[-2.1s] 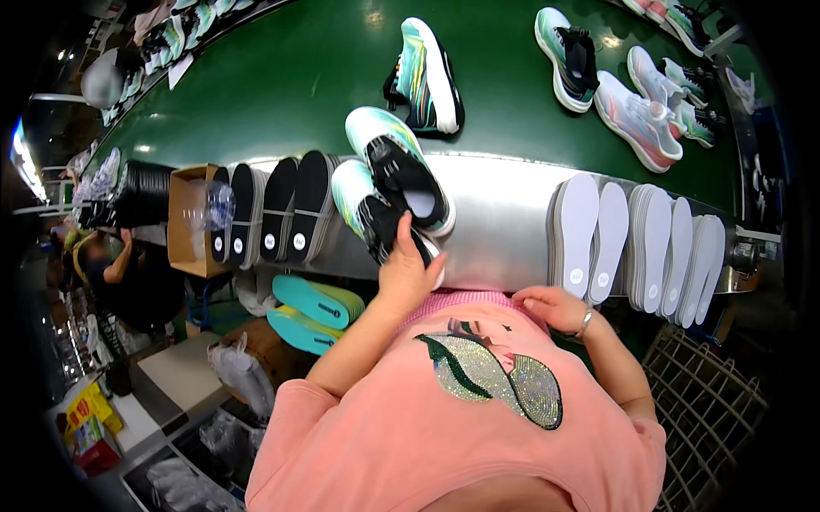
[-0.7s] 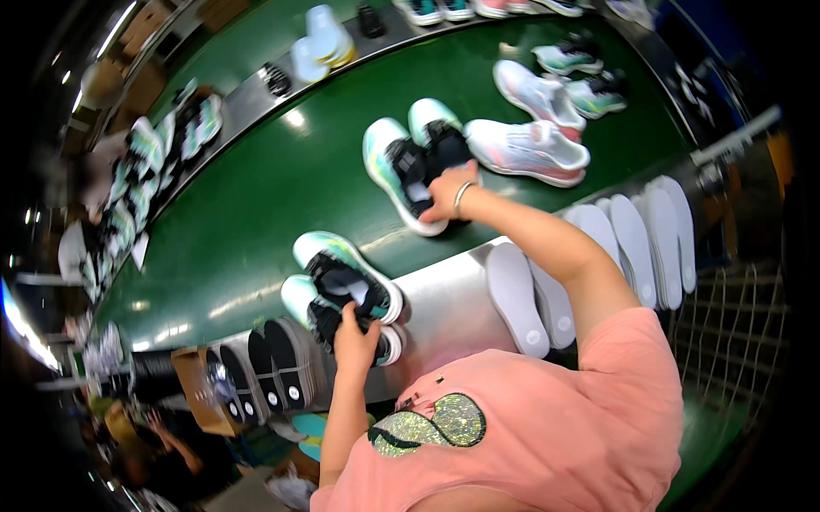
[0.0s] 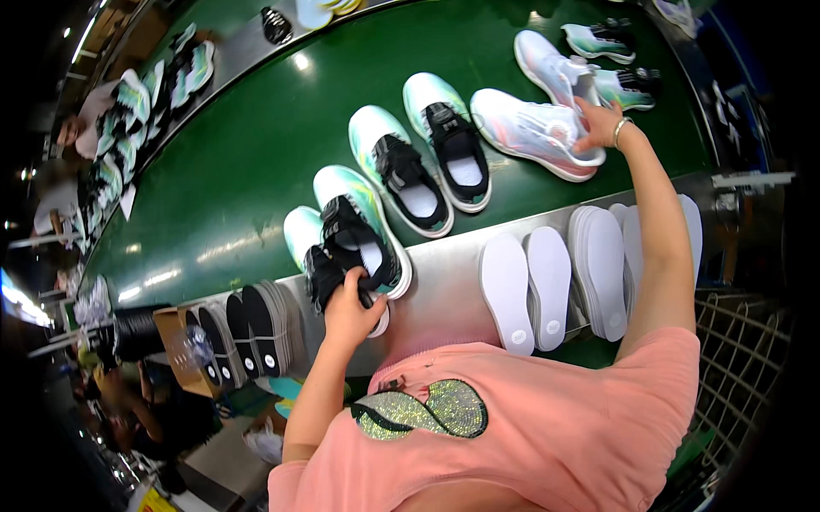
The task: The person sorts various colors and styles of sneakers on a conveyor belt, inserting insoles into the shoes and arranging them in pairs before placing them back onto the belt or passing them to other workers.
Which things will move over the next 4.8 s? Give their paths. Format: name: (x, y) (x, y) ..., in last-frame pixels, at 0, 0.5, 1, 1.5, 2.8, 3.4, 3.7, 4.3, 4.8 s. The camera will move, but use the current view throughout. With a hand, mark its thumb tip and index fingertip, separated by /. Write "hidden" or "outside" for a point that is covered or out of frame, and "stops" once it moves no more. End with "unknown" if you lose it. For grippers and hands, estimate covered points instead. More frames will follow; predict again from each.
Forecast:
mint and black sneaker: (323, 266) (322, 258) (327, 261) (329, 293) (305, 327) stops
mint and black sneaker: (363, 230) (355, 225) (353, 227) (357, 259) (323, 289) stops
mint and black sneaker: (448, 138) (448, 138) (433, 123) (446, 149) (436, 261) (439, 258) (438, 260) (446, 271) (438, 291)
mint and black sneaker: (401, 170) (401, 170) (360, 193) (363, 220) (371, 328) (383, 305) (380, 307) (372, 331) (375, 324)
white and pink sneaker: (536, 133) (550, 96) (513, 93) stops
white and pink sneaker: (556, 73) (579, 73) (551, 83) stops
left hand: (384, 298)/(362, 273) (388, 290)/(369, 266) (388, 286)/(372, 259) (390, 318)/(372, 294) (388, 295)/(375, 272) (379, 266)/(380, 260) (381, 279)/(383, 263) (399, 321)/(374, 308) (383, 328)/(367, 308)
right hand: (579, 152)/(576, 100) (577, 104)/(592, 90) (442, 222)/(431, 187) (438, 240)/(438, 204) (416, 246)/(435, 241) (420, 232)/(433, 236) (424, 237)/(441, 239) (443, 247)/(441, 233) (427, 302)/(415, 275)

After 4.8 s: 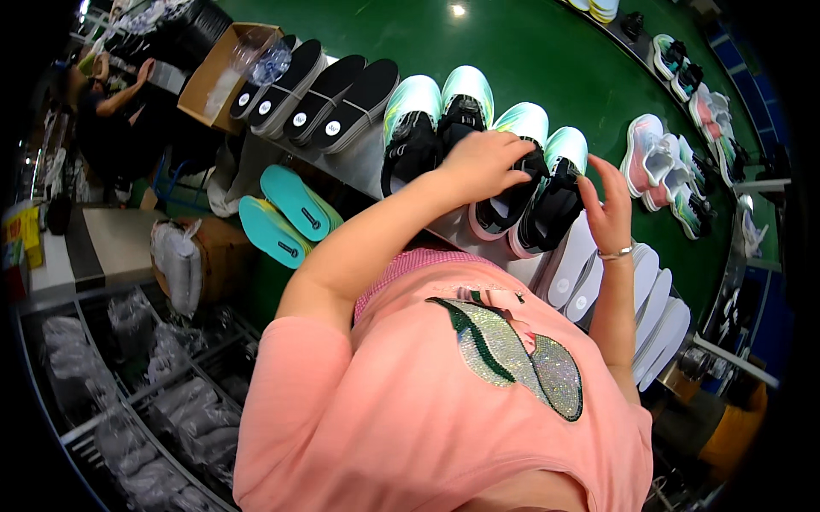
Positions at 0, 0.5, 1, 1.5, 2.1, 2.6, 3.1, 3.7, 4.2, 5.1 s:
mint and black sneaker: (410, 134) (416, 153) (420, 153) (426, 145) (426, 145) (426, 145) (426, 145) (413, 152) stops
mint and black sneaker: (464, 113) (470, 138) (473, 138) (466, 129) stops
teal and yellow insole: (273, 233) (273, 233) (273, 233) (273, 233) (272, 228) (272, 153) (456, 148) (420, 235) (417, 196) hidden
left hand: (524, 174)/(527, 150) (423, 125)/(423, 122) (428, 105)/(427, 123) (337, 170)/(329, 163) (308, 228)/(271, 242) (313, 208)/(285, 187) (433, 221)/(431, 163) (428, 145)/(424, 138) (427, 146)/(424, 142) (426, 151)/(428, 148)
right hand: (582, 181)/(593, 158) (469, 111)/(471, 106) (474, 96)/(478, 107) (480, 136)/(478, 108) (483, 147)/(483, 120) (351, 217)/(360, 179) (462, 207)/(485, 181) (421, 200)/(428, 199) (424, 242)/(442, 243) (434, 228)/(443, 228)

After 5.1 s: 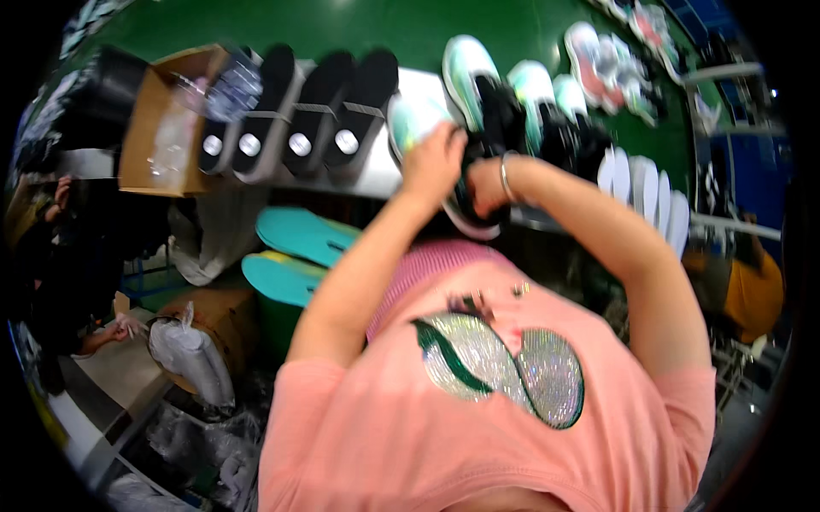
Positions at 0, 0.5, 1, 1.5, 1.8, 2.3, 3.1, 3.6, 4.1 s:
mint and black sneaker: (429, 147) (432, 149) (440, 154) (437, 155) (434, 152) (433, 156) (453, 157) (443, 141) (439, 132)
teal and yellow insole: hidden hidden (472, 182) (469, 183) (468, 184) (466, 185) (477, 189) (462, 180) (447, 170)
left hand: (464, 140)/(459, 137) (468, 143)/(461, 134) (470, 142)/(460, 132) (468, 159)/(450, 134) (465, 159)/(451, 137) (461, 159)/(447, 137) (467, 143)/(471, 121) (429, 169)/(407, 141) (355, 233)/(310, 242)
right hand: (484, 214)/(487, 210) (476, 203)/(475, 200) (483, 232)/(484, 225) (478, 230)/(482, 225) (476, 230)/(479, 224) (473, 235)/(477, 225) (516, 171)/(520, 149) (517, 190)/(517, 174) (505, 197)/(510, 183)

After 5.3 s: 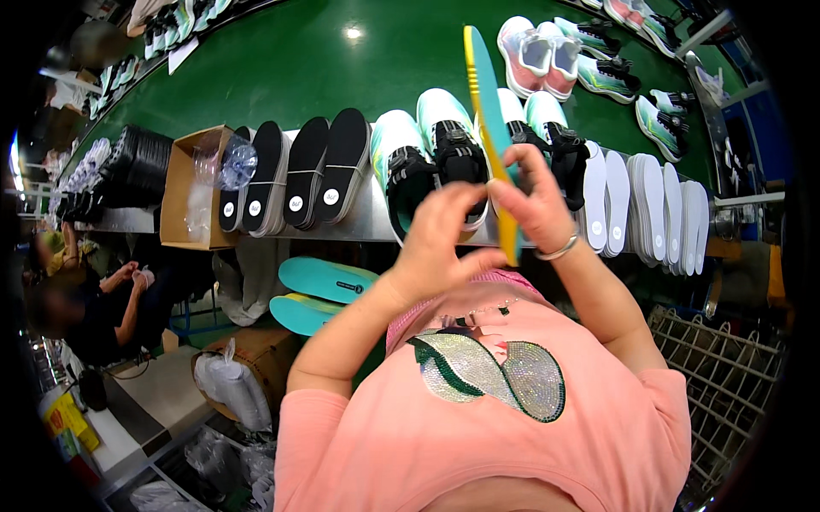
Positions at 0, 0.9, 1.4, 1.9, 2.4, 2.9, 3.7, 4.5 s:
mint and black sneaker: (402, 169) (402, 169) (402, 169) (402, 169) (402, 169) (402, 169) (407, 177) (330, 85)
mint and black sneaker: (451, 143) (454, 155) (463, 173) (463, 175) (462, 174) (458, 171) (457, 169) (399, 73)
teal and yellow insole: (491, 138) (487, 239) (500, 215) (487, 222) (488, 220) (489, 218) hidden (396, 77)
left hand: (497, 252)/(481, 192) (480, 132)/(470, 149) (496, 144)/(484, 154) (506, 158)/(494, 168) (503, 161)/(492, 167) (492, 163)/(485, 166) (459, 207)/(435, 218) (378, 101)/(362, 112)
right hand: (491, 189)/(503, 169) (471, 208)/(478, 201) (509, 255)/(530, 239) (499, 242)/(504, 237) (503, 239)/(501, 235) (510, 268)/(511, 258) (462, 247)/(463, 231) (531, 193)/(537, 170)

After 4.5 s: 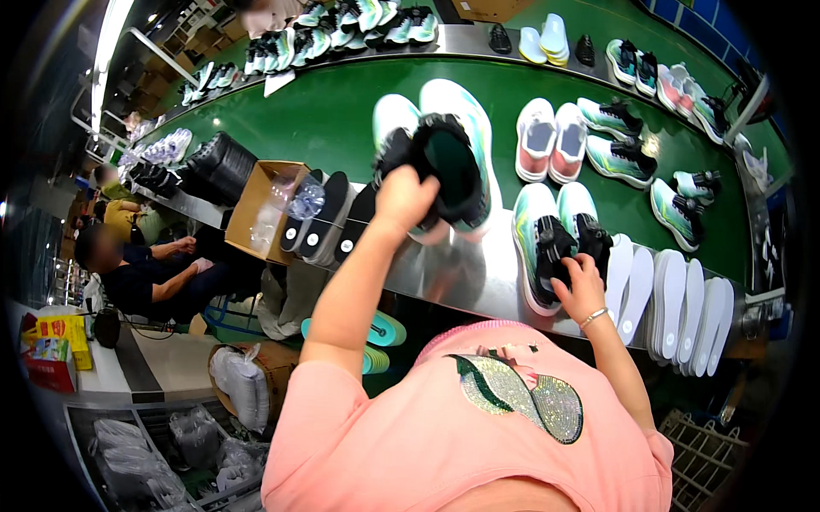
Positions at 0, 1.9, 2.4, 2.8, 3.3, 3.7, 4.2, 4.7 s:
mint and black sneaker: (400, 154) (425, 104) (433, 115) (428, 115) (409, 90) (416, 96) (414, 90) (423, 109)
mint and black sneaker: (456, 156) (464, 95) (470, 121) (462, 121) (446, 84) (454, 96) (450, 88) (455, 105)
teal and yellow insole: (451, 160) (466, 100) (470, 128) (457, 120) (443, 81) (450, 92) (447, 82) (457, 112)
left hand: (433, 178)/(421, 184) (449, 98)/(443, 103) (463, 132)/(450, 131) (450, 123)/(437, 125) (430, 88)/(422, 92) (436, 102)/(428, 105) (434, 94)/(426, 98) (419, 123)/(418, 123)
right hand: (556, 283)/(566, 262) (560, 293)/(571, 283) (555, 297)/(563, 288) (556, 294)/(565, 285) (561, 290)/(571, 282) stops

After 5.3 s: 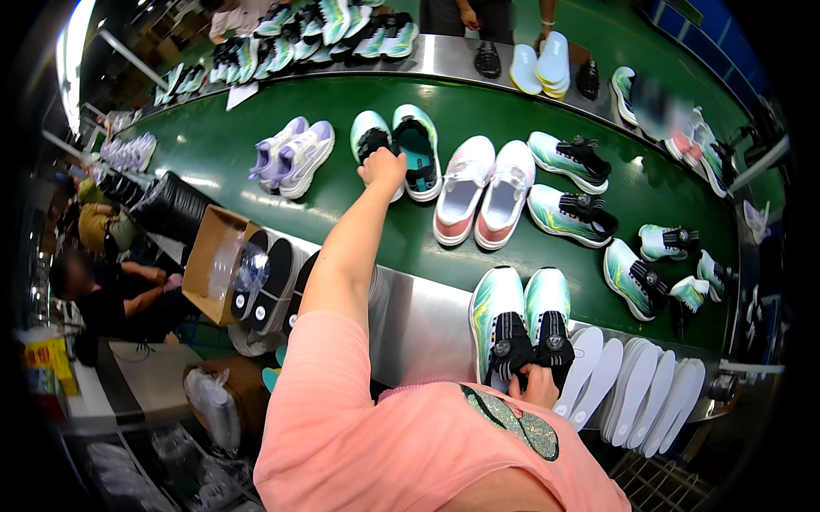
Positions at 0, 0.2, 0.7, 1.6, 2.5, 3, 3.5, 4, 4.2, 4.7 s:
mint and black sneaker: (375, 148) (370, 149) (369, 149) (357, 194) (380, 297) (377, 295) (354, 235) (342, 126) (367, 139) (408, 138)
mint and black sneaker: (416, 151) (412, 153) (411, 151) (416, 213) (434, 327) (433, 326) (417, 261) (385, 143) (398, 155) (436, 148)
mint and black sneaker: (548, 324) (548, 324) (548, 324) (548, 324) (548, 324) (548, 324) (548, 324) (548, 324) (565, 328) (543, 295)
mint and black sneaker: (500, 326) (500, 326) (500, 326) (500, 326) (500, 326) (500, 326) (500, 326) (500, 326) (516, 334) (485, 303)
teal and yellow insole: (418, 160) (413, 162) (412, 159) hidden hidden hidden hidden hidden (388, 164) hidden
left hand: (403, 157)/(386, 158) (416, 167)/(383, 164) (395, 168)/(389, 165) (376, 230)/(362, 207) (393, 335)/(386, 317) (392, 335)/(384, 315) (372, 280)/(362, 251) (351, 156)/(343, 145) (376, 170)/(360, 154) (461, 225)/(456, 193)
right hand: (514, 379)/(524, 371) (514, 383)/(523, 376) (522, 381)/(535, 375) (529, 366)/(538, 358) (538, 366)/(553, 355) (536, 367)/(548, 357) (537, 370)/(549, 360) (534, 378)/(543, 373) (535, 386)/(543, 384) (518, 363)/(522, 355)

